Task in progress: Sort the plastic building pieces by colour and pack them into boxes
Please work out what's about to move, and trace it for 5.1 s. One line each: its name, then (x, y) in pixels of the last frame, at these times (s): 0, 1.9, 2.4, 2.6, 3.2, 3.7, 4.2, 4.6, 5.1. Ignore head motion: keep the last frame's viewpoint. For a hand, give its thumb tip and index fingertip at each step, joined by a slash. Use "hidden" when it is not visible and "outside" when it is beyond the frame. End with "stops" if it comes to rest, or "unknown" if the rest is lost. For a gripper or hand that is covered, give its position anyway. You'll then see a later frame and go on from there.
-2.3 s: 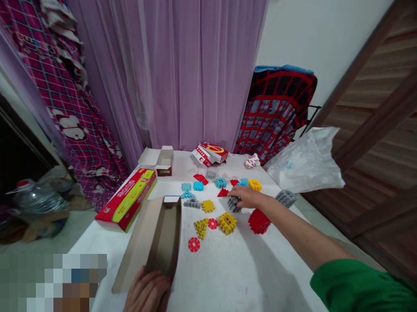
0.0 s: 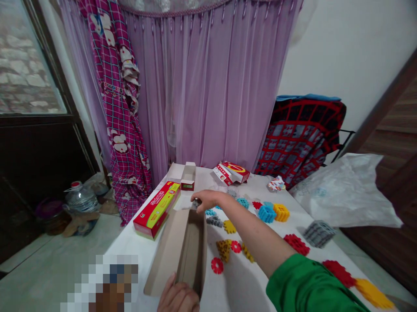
grey plastic gear stack: (197, 205) (195, 232) (195, 232) (195, 232) (195, 232) (194, 233) (195, 231) stops
grey plastic gear stack: hidden (259, 225) (196, 234) (192, 242) (193, 251) stops
right hand: (199, 216)/(190, 204) (266, 231)/(253, 215) (197, 250)/(195, 228) (193, 258)/(190, 232) (226, 222)/(221, 220) (204, 237)/(200, 242) (199, 228)/(199, 230) (196, 242)/(196, 236) (195, 249)/(195, 240)

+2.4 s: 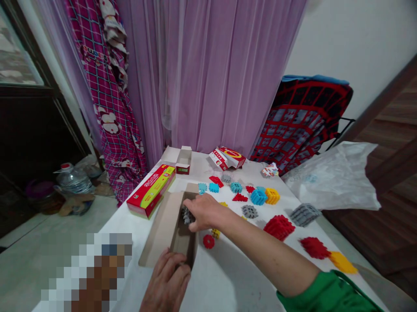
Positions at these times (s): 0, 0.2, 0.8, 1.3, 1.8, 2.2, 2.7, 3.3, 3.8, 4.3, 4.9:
grey plastic gear stack: (188, 215) (185, 222) (185, 230) stops
grey plastic gear stack: (250, 211) (250, 211) (250, 211) (250, 211) (250, 211) (250, 211) (250, 211) (248, 211) (247, 210) (246, 209) (187, 229)
left hand: (185, 273)/(190, 273) (184, 272)/(191, 272) (185, 272)/(191, 273) (186, 272)/(192, 272) (185, 271)/(191, 272) (184, 272)/(192, 273) (184, 273)/(192, 273) (185, 272)/(191, 274) (186, 271)/(192, 267) (176, 278)/(182, 273) (175, 277)/(184, 274)
right hand: (189, 229)/(188, 210) (185, 236)/(183, 213) (218, 204)/(214, 203) (196, 218)/(192, 222) (191, 209)/(192, 211) (189, 222)/(189, 217) (188, 228)/(187, 220) (211, 193)/(212, 193) (255, 218)/(241, 206) (252, 216)/(242, 206) (198, 237)/(183, 223)

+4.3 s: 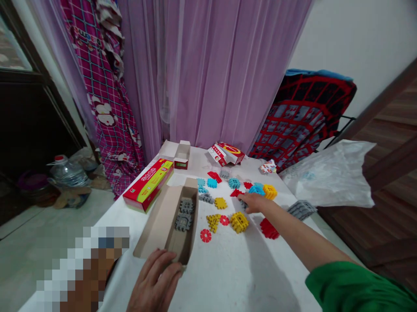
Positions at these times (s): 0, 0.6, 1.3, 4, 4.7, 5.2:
grey plastic gear stack: (244, 205) (184, 224) (176, 245) stops
grey square plastic piece stack: (303, 208) (303, 208) (303, 208) (268, 181) (188, 200) (188, 203)
right hand: (249, 211)/(239, 201) (195, 232)/(180, 218) (187, 246)/(172, 230) (264, 188)/(258, 174) (189, 208)/(180, 191) (190, 211)/(182, 191)

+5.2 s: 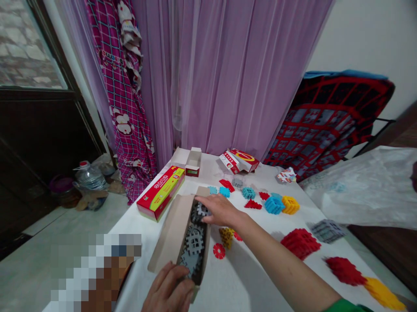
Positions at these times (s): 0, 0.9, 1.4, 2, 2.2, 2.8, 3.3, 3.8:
grey square plastic piece stack: (201, 212) (197, 225) (195, 230) (193, 236) (193, 233) (194, 235) (197, 227) (197, 227)
right hand: (203, 221)/(195, 199) (199, 234)/(194, 215) (201, 233)/(199, 230) (197, 233)/(197, 230) (197, 233)/(197, 227) (196, 232)/(195, 228) (240, 207)/(241, 210) (259, 217)/(248, 217)

